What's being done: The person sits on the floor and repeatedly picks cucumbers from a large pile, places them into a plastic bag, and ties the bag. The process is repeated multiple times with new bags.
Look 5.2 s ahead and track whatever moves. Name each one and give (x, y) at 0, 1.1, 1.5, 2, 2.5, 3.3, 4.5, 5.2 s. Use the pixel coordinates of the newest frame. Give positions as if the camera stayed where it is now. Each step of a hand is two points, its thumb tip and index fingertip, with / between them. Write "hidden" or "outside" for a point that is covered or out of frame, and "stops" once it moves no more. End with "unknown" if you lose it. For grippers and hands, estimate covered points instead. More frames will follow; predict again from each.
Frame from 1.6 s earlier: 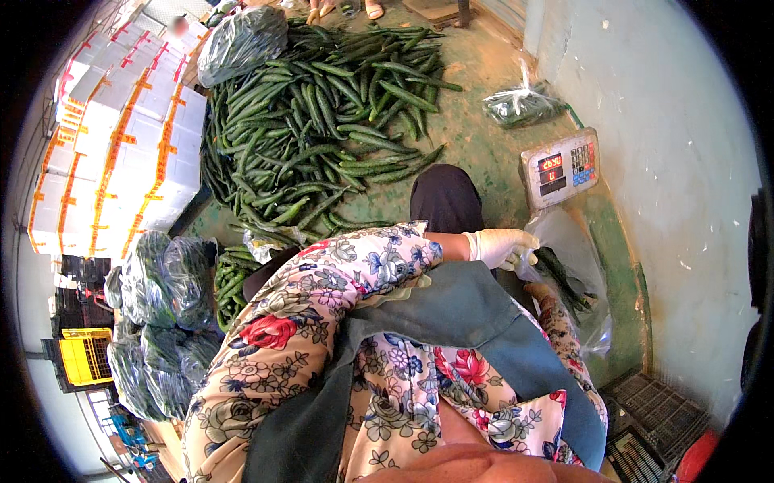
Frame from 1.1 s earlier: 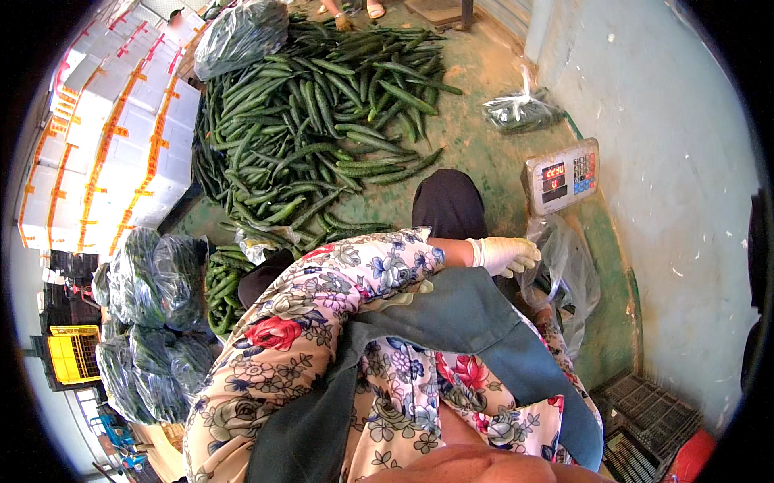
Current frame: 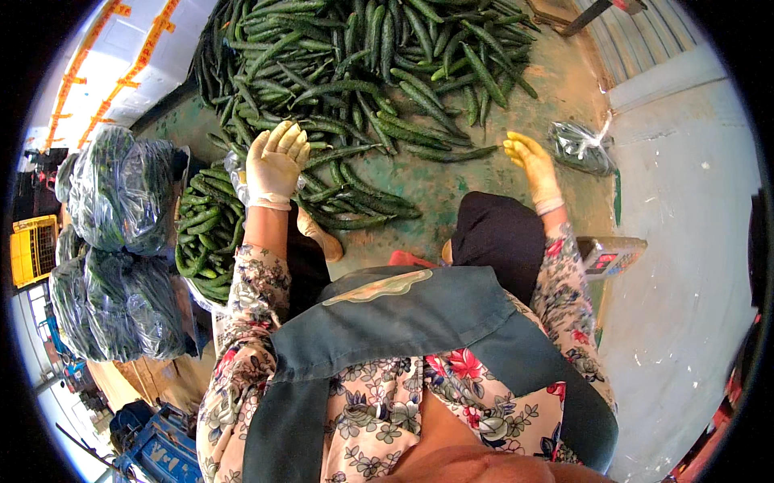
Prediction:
pair of green cucumbers: (414, 130) (414, 130) (414, 130) (399, 137) (313, 211) stops
light green cucumber: hidden (298, 150) (298, 150) (298, 150) (298, 150) (298, 150) (308, 161) (291, 195)
left hand: (263, 134)/(289, 123) (215, 150)/(243, 130) (217, 156)/(244, 136) (212, 157)/(237, 138) (193, 168)/(217, 143) (179, 185)/(197, 158) (260, 234)/(259, 232) (330, 243)/(330, 232)
right hand: (513, 146)/(508, 138) (413, 205)/(414, 195) (411, 153)/(415, 130) (423, 159)/(426, 145) (347, 211)/(341, 190) (375, 207)/(360, 189) (358, 172)/(350, 181) (363, 203)/(356, 194)

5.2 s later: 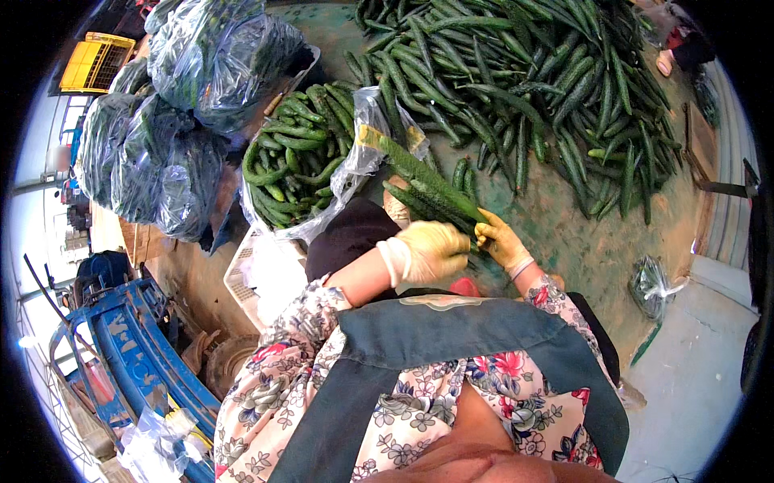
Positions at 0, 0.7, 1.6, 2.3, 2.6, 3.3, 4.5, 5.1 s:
light green cucumber: (426, 178) (446, 212) (452, 203) (452, 203) (452, 203) (452, 203) hidden hidden
long dark green cucumbers: hidden hidden (499, 137) (514, 202) (485, 187) (483, 166) hidden hidden
slender dark cucumber: hidden hidden hidden hidden (508, 127) (500, 160) (529, 193) (529, 193)
dark green cucumber: hidden hidden hidden hidden (508, 143) (508, 143) (497, 131) (485, 181)
left hand: (458, 262)/(457, 248) (471, 287)/(474, 261) (468, 235)/(482, 206) (475, 250)/(489, 224) (477, 258)/(490, 233) (471, 246)/(483, 218) (458, 232)/(469, 205) (461, 241)/(476, 214)
right hand: (481, 226)/(475, 210) (484, 253)/(491, 252) (477, 161)/(501, 138) (513, 220)/(498, 220) (503, 231)/(502, 215) (492, 184)/(498, 163) (474, 154)/(513, 140) (480, 227)/(492, 194)

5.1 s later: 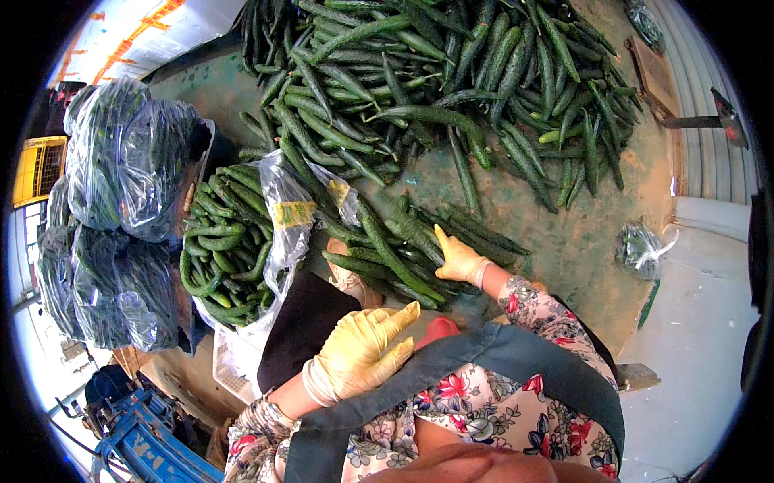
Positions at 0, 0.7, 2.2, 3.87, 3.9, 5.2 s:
long curved cucumber: (441, 115) (418, 119) (415, 284) hidden hidden hidden
straight dark cucumber: hidden hidden hidden (410, 277) (428, 283) (428, 283)
large thick cucumber: hidden hidden (477, 139) (477, 139) (477, 139) (325, 234)
left hand: (405, 345)/(415, 307) (409, 332)/(412, 292) (416, 361)/(421, 336) (416, 351)/(427, 319) (418, 351)/(428, 319) (377, 268)/(383, 255)
right hand: (438, 269)/(443, 225) (458, 149)/(463, 138) (471, 231)/(469, 212) (417, 254)/(418, 243) (424, 241)/(425, 231) (462, 249)/(452, 234)

